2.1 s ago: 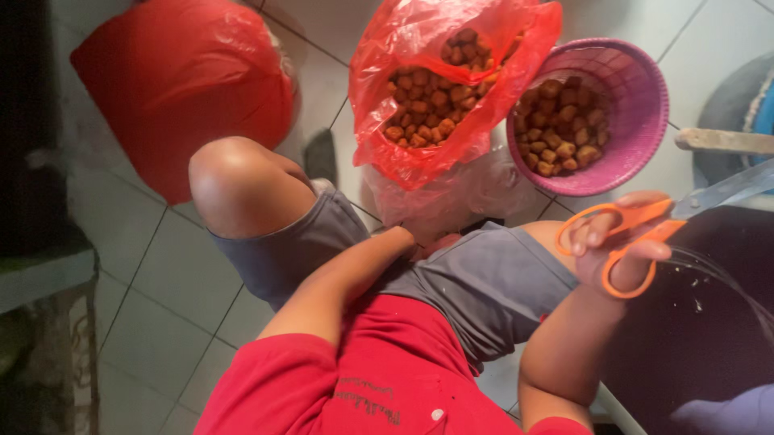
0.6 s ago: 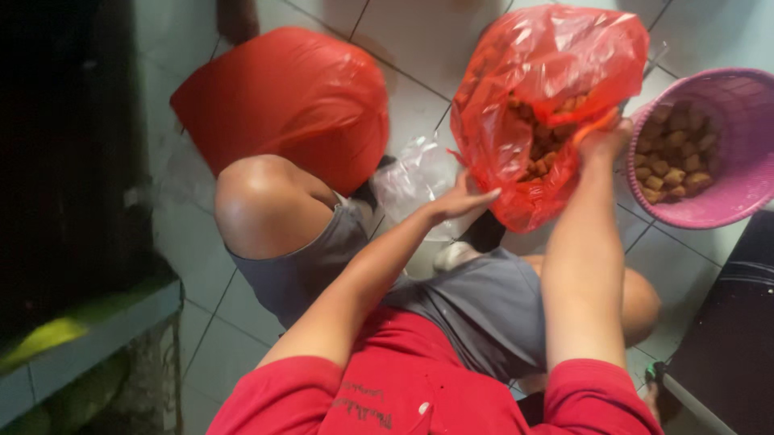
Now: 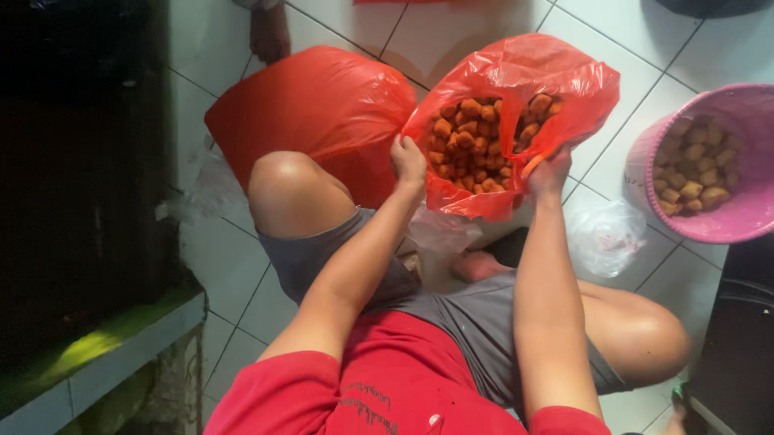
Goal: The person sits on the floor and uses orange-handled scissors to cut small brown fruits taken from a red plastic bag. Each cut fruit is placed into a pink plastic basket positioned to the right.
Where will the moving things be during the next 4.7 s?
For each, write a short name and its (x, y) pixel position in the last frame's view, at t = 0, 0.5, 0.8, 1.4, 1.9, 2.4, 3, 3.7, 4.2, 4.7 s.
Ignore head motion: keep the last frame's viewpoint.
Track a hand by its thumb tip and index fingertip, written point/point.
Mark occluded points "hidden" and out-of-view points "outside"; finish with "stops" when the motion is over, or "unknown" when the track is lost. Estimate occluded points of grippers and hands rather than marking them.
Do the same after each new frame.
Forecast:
orange-handled scissors: (536, 163) (598, 145) (622, 169) (527, 231) (618, 238) (611, 202) (512, 254) (519, 282) (513, 280) (522, 290)
open red plastic bag of brown pieces: (502, 127) (478, 120) (486, 125) (491, 132) (486, 140) stops
pink plastic basket: (718, 163) (718, 163) (704, 141) (590, 221) (593, 238) stops
small golden-brown piece: hidden hidden hidden hidden hidden (462, 150) (497, 149) (512, 174) (508, 193) (524, 209)
left hand: (401, 127)/(398, 124) (387, 123)/(393, 122) (397, 129)/(393, 119) (409, 136)/(378, 131) (472, 155)/(476, 138) (468, 155)/(463, 138) (486, 148)/(497, 122) (511, 186)/(498, 116) (509, 204)/(505, 132) (526, 220)/(519, 134)
right hand: (537, 138)/(550, 120) (587, 149)/(596, 142) (596, 179)/(634, 170) (528, 214)/(528, 207) (602, 259)/(607, 261) (575, 221)/(583, 195) (530, 306)/(477, 251) (555, 351)/(480, 282) (545, 349)/(472, 277) (548, 360)/(478, 280)

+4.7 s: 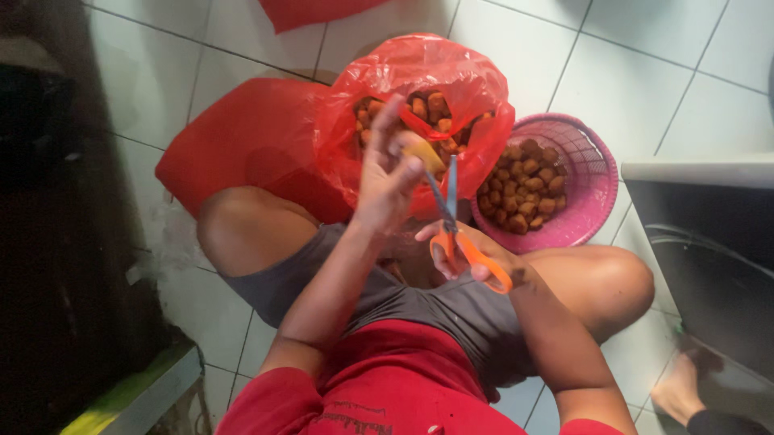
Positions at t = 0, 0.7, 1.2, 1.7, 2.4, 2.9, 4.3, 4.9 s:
orange-handled scissors: (451, 226) (536, 189) (552, 180) (483, 234) (508, 234) (555, 231) (480, 220) (495, 244)
small golden-brown piece: hidden hidden hidden (474, 142) (492, 183) hidden hidden hidden
left hand: (421, 161)/(396, 97) (417, 154)/(409, 138) (421, 159)/(418, 153) (462, 143)/(473, 131) (485, 180)/(491, 177) (435, 143)/(429, 140) (416, 176)/(414, 160) (476, 160)/(480, 134)
right hand: (482, 274)/(421, 235) (519, 232)/(501, 192) (535, 205)/(524, 185) (510, 279)/(449, 241) (501, 273)/(482, 242) (550, 279)/(520, 238) (480, 255)/(458, 227) (526, 284)/(463, 254)

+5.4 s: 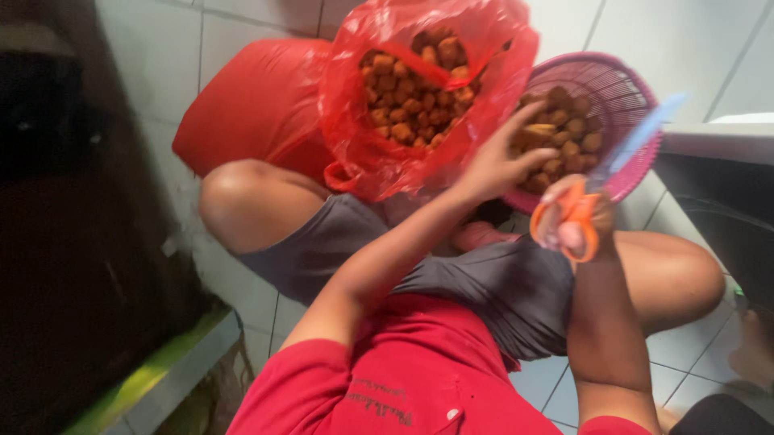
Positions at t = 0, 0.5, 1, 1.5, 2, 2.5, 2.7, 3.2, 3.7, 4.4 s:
orange-handled scissors: (590, 188) (577, 176) (503, 204) (522, 209) (588, 189) (555, 179) (541, 183) (509, 215) (520, 210) (559, 188)
small golden-brown piece: hidden hidden (480, 108) (516, 154) hidden hidden hidden hidden hidden hidden
small golden-brown piece: hidden hidden hidden hidden hidden hidden hidden (502, 114) (520, 166) hidden
left hand: (543, 147)/(536, 103) (413, 128)/(409, 114) (461, 108)/(480, 107) (504, 148)/(515, 153) (463, 105)/(461, 99) (388, 115)/(386, 107) (403, 104)/(397, 103) (482, 99)/(514, 106) (514, 164)/(519, 164) (405, 124)/(391, 95)
right hand: (573, 234)/(549, 199) (559, 230)/(541, 190) (525, 248)/(471, 222) (518, 234)/(497, 225) (576, 236)/(551, 199) (543, 232)/(521, 198) (527, 228)/(508, 200) (538, 267)/(476, 233) (528, 232)/(488, 226) (547, 236)/(524, 203)

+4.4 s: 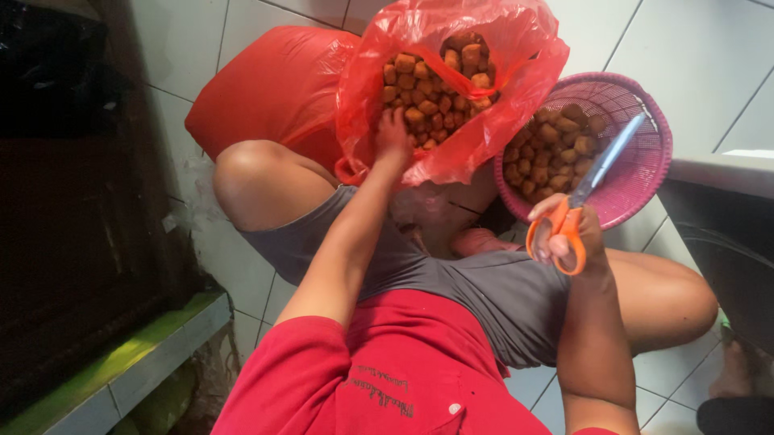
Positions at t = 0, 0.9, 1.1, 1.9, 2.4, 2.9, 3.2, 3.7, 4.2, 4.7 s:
orange-handled scissors: (573, 203) (549, 206) (534, 211) (528, 234) (602, 233) (644, 297) (590, 281) (615, 261) (622, 268) (658, 252)
small golden-brown piece: hidden hidden (431, 106) (523, 193) hidden hidden hidden hidden hidden hidden
small golden-brown piece: hidden hidden hidden (498, 188) (544, 182) (579, 178) (609, 166) (616, 163) (587, 172) hidden
left hand: (418, 132)/(408, 103) (418, 135)/(409, 117) (440, 104)/(436, 89) (524, 206)/(525, 200) (553, 182)/(557, 178) (571, 173)/(581, 171) (598, 163)/(623, 151) (608, 162)/(621, 148) (600, 178)/(600, 163) (440, 128)/(437, 104)
right hand: (560, 247)/(536, 215) (530, 244)/(515, 219) (522, 254)/(500, 224) (534, 276)/(499, 252) (584, 282)/(556, 243) (612, 335)/(583, 293) (606, 341)/(538, 285) (654, 320)/(564, 269) (641, 267)/(589, 260) (626, 293)/(613, 267)

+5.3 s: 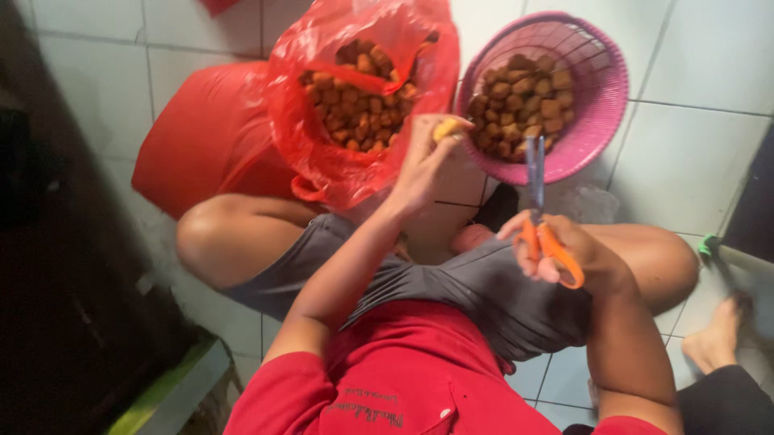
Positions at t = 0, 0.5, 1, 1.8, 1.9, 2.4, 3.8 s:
orange-handled scissors: (537, 221) (541, 246) (551, 238) (582, 221) (575, 215) (553, 212) (551, 249)
small golden-brown piece: (447, 129) (523, 166) (536, 185) hidden hidden hidden hidden
left hand: (449, 137)/(452, 122) (520, 169)/(529, 144) (540, 201)/(544, 162) (383, 102)/(381, 86) (390, 112)/(383, 83) (411, 144)/(410, 121) (505, 185)/(518, 172)
right hand: (543, 259)/(509, 240) (591, 300)/(504, 263) (565, 278)/(525, 264) (561, 261)/(545, 239) (556, 254)/(541, 234) (540, 223)/(524, 229) (606, 296)/(542, 284)

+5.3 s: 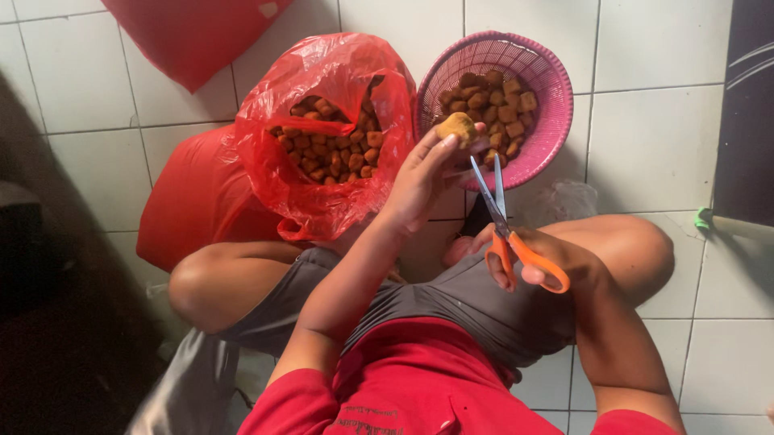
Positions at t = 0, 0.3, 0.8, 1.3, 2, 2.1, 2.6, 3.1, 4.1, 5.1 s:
orange-handled scissors: (503, 230) (504, 228) (561, 206) (547, 203) (514, 210) (496, 217) (492, 236) (520, 225) (497, 220) (567, 191)
small golden-brown piece: (456, 129) (470, 153) (448, 163) hidden hidden hidden hidden hidden hidden hidden
small golden-brown piece: hidden hidden hidden hidden (372, 147) (403, 146) (454, 173) (479, 188) (455, 139) (516, 111)
left hand: (450, 139)/(469, 123) (471, 165)/(490, 150) (463, 163)/(463, 156) (387, 142)/(374, 117) (377, 142)/(381, 143) (396, 146)/(406, 146) (457, 181)/(467, 177) (481, 200)/(484, 194) (450, 147)/(458, 116) (518, 144)/(526, 138)
right hand: (534, 277)/(472, 250) (539, 270)/(478, 250) (541, 243)/(524, 228) (532, 249)/(521, 223) (509, 253)/(492, 231) (509, 261)/(480, 241) (533, 277)/(479, 267) (520, 277)/(509, 257) (509, 267)/(472, 239) (557, 244)/(530, 213)

